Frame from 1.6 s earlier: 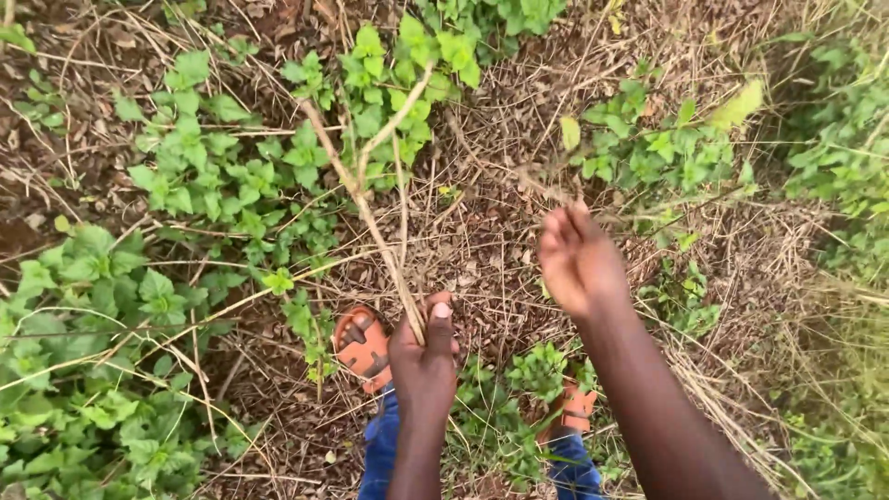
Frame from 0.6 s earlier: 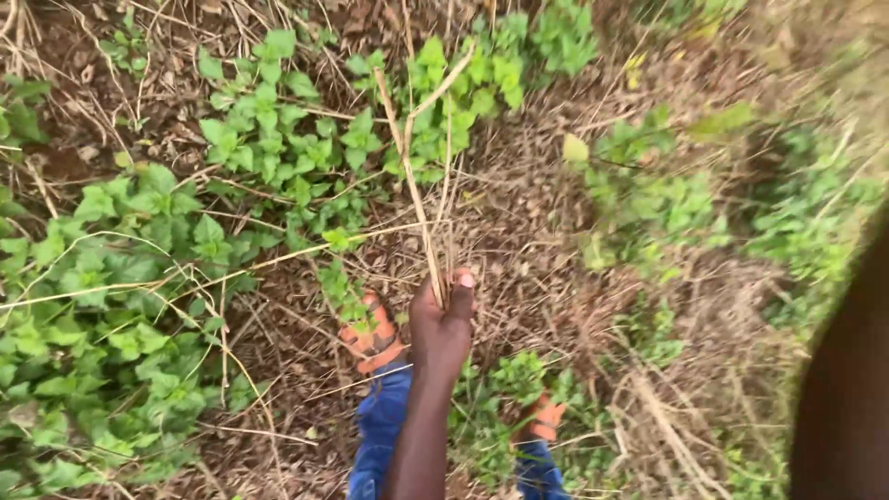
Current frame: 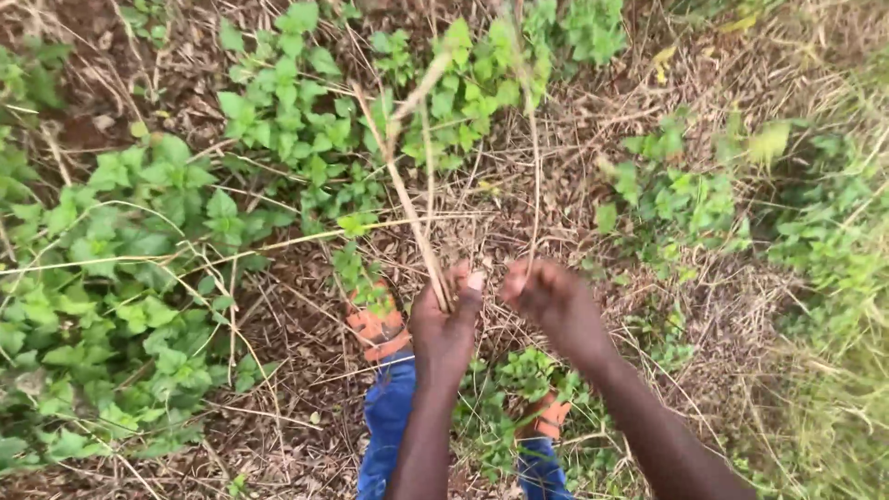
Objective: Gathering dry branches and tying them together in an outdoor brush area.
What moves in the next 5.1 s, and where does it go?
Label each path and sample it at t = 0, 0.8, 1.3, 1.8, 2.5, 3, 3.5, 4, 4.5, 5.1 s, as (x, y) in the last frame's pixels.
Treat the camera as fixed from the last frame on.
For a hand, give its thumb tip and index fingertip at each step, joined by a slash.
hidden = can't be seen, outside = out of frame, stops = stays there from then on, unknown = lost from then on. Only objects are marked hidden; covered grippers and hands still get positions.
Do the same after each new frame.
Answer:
bundle of thin dry twigs: (414, 208) (382, 198) (412, 196) (562, 234) (446, 226) (502, 228) (450, 229) (407, 233) (428, 224) (413, 240)
long thin pale twig: (533, 146) (432, 150) (464, 150) (634, 222) (499, 176) (544, 195) hidden hidden hidden hidden
long curved dry twig: hidden hidden hidden hidden (664, 253) (720, 159) (659, 143) (495, 126) (449, 103) (492, 110)
left hand: (468, 286)/(464, 273) (422, 262)/(425, 266) (453, 267)/(450, 262) (537, 309)/(529, 308) (501, 293)/(501, 293) (555, 326)/(519, 315) (487, 292)/(477, 300) (452, 289)/(444, 286) (467, 283)/(473, 292) (434, 277)/(457, 275)
right hand: (526, 282)/(512, 278) (413, 263)/(409, 257) (470, 297)/(475, 299) (639, 354)/(662, 327) (638, 255)/(634, 274) (607, 196)/(612, 183) (594, 189)/(582, 176) (864, 163)/(810, 146) (587, 271)/(590, 255) (544, 282)/(528, 229)

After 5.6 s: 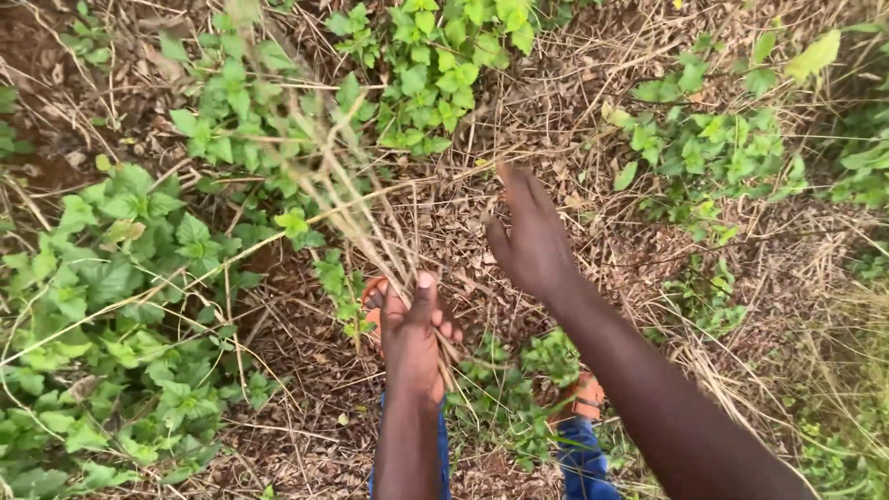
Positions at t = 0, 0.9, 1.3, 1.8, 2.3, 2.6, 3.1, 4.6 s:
bundle of thin dry twigs: (368, 236) (395, 208) (378, 197) (386, 200) (381, 190) (377, 198) (370, 208) (420, 232)
long curved dry twig: (399, 72) (295, 64) (293, 70) (296, 76) (293, 70) (287, 81) hidden hidden
left hand: (422, 276)/(425, 275) (450, 258)/(453, 249) (428, 247)/(432, 252) (436, 247)/(436, 245) (432, 232)/(436, 239) (428, 228)/(432, 233) (440, 246)/(435, 245) (478, 296)/(443, 250)
right hand: (489, 215)/(505, 157) (470, 264)/(444, 242) (531, 137)/(517, 110) (546, 160)/(529, 151) (536, 142)/(529, 158) (504, 153)/(506, 160) (540, 47)/(547, 38) (478, 266)/(448, 245)

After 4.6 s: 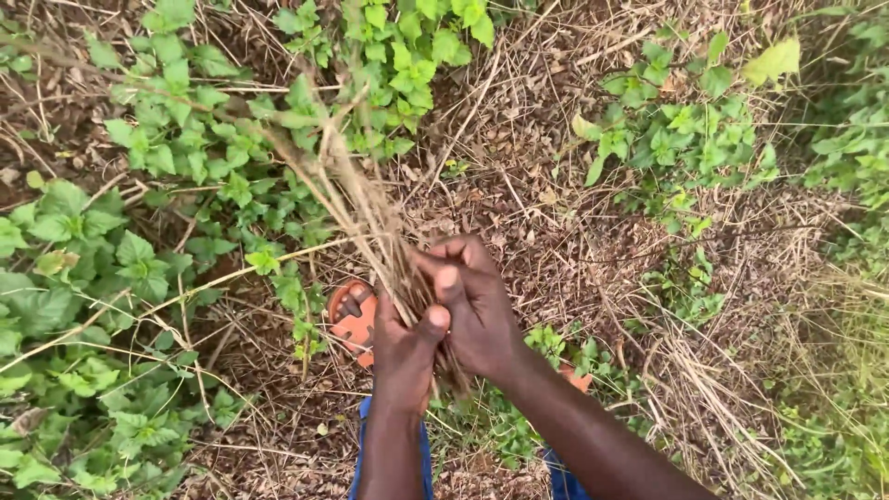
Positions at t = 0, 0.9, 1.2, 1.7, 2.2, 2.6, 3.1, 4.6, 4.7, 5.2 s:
bundle of thin dry twigs: (378, 243) (245, 218) (200, 204) (259, 243) (242, 250) (194, 272) (182, 272) (274, 272) (308, 261) (524, 294)
short bent dry twig: (469, 118) (469, 118) (475, 93) (486, 101) (291, 225) hidden hidden hidden hidden hidden
left hand: (438, 309)/(408, 257) (368, 280)/(347, 260) (342, 276)/(314, 240) (368, 289)/(338, 311) (374, 289)/(352, 264) (315, 293)/(292, 313) (296, 297)/(298, 315) (383, 286)/(387, 272) (406, 294)/(420, 279) (472, 336)/(480, 311)
right hand: (436, 279)/(409, 255) (481, 114)/(479, 125) (464, 126)/(490, 123) (488, 148)/(476, 154) (339, 298)/(340, 284) (366, 222)/(342, 213) (258, 87)/(231, 53) (410, 265)/(392, 260) (442, 275)/(424, 261) (525, 397)/(528, 295)

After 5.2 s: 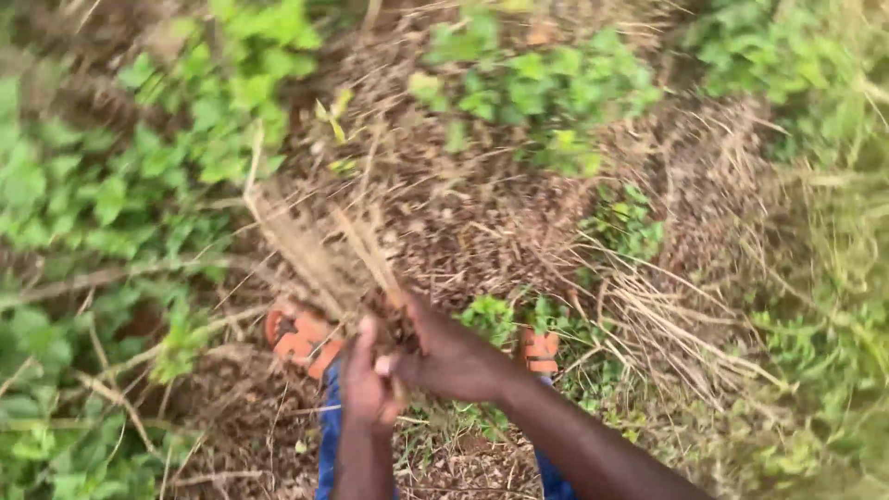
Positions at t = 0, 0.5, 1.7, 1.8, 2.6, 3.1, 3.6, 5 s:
bundle of thin dry twigs: (333, 271) (754, 210) (738, 386) (736, 369) (736, 369) hidden hidden hidden
left hand: (369, 323)/(383, 299) (611, 270)/(572, 242) (663, 344)/(649, 323) (660, 342)/(645, 321) (692, 183)/(657, 163) (289, 99)/(295, 107) outside outside
right hand: (373, 364)/(385, 272) (609, 307)/(615, 252) (646, 341)/(633, 335) (648, 341)/(631, 340) (747, 237)/(722, 225) (467, 26)/(466, 40) outside outside

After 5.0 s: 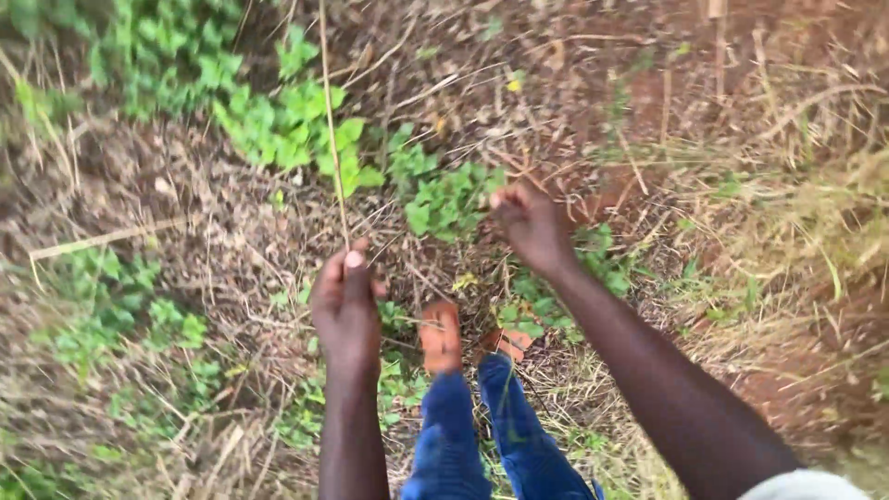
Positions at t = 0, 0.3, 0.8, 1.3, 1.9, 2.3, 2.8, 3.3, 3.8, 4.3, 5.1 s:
bundle of long dry sticks: (338, 174) (383, 230) (253, 235) (211, 354) (248, 293) (237, 289) (238, 281) (278, 257) (240, 296) (217, 243) (365, 163)
thick pale dry stick: hidden hidden hidden hidden (342, 197) (360, 176) outside (393, 156) hidden hidden hidden
left hand: (360, 256)/(371, 240) (357, 312)/(369, 316) (318, 310)/(336, 308) (330, 359)/(347, 354) (328, 337)/(336, 328) (338, 332)/(343, 323) (381, 315)/(384, 304) (431, 303)/(418, 281) (336, 285)/(334, 279) (286, 238)/(297, 235) (440, 206)/(424, 198)
right hand: (508, 207)/(495, 204) (487, 235)/(476, 198) (471, 276)/(486, 274) (442, 207)/(440, 197) (344, 206)/(342, 185) (351, 137)/(346, 135) (533, 16)/(525, 21) (520, 312)/(496, 293) (426, 260)/(414, 256) (430, 123)/(428, 112) (543, 188)/(524, 184)

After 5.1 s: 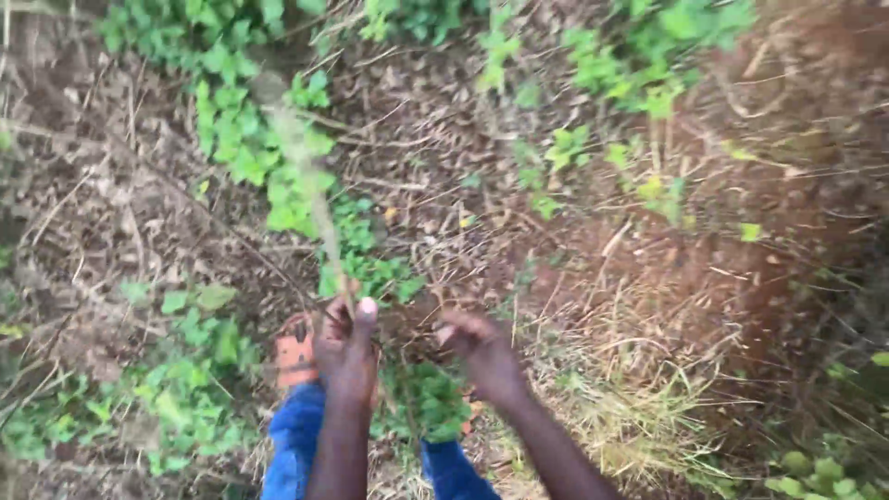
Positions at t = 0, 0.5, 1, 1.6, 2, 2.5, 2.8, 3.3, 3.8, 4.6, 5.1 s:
bundle of long dry sticks: (322, 229) (265, 192) (207, 194) (191, 224) (237, 193) (234, 210) (212, 206) (245, 221) (286, 235) (279, 223) (288, 211)
short brown twig: hidden hidden (329, 116) (401, 121) (336, 204) hidden hidden hidden hidden hidden hidden
left hand: (367, 301)/(355, 283) (323, 258)/(322, 261) (269, 239)/(269, 247) (308, 218)/(310, 208) (355, 241)/(348, 203) (342, 235)/(350, 230) (307, 215)/(310, 206) (343, 238)/(351, 236) (368, 253)/(363, 240) (357, 254)/(361, 250) (369, 252)/(370, 247)
right hand: (454, 328)/(441, 317) (436, 246)/(426, 246) (366, 132)/(346, 102) (375, 124)/(367, 122) (329, 212)/(325, 205) (393, 178)/(390, 185) (391, 201)/(388, 186) (390, 155)/(398, 159) (373, 270)/(374, 268) (434, 266)/(443, 267) (441, 259)/(446, 261)

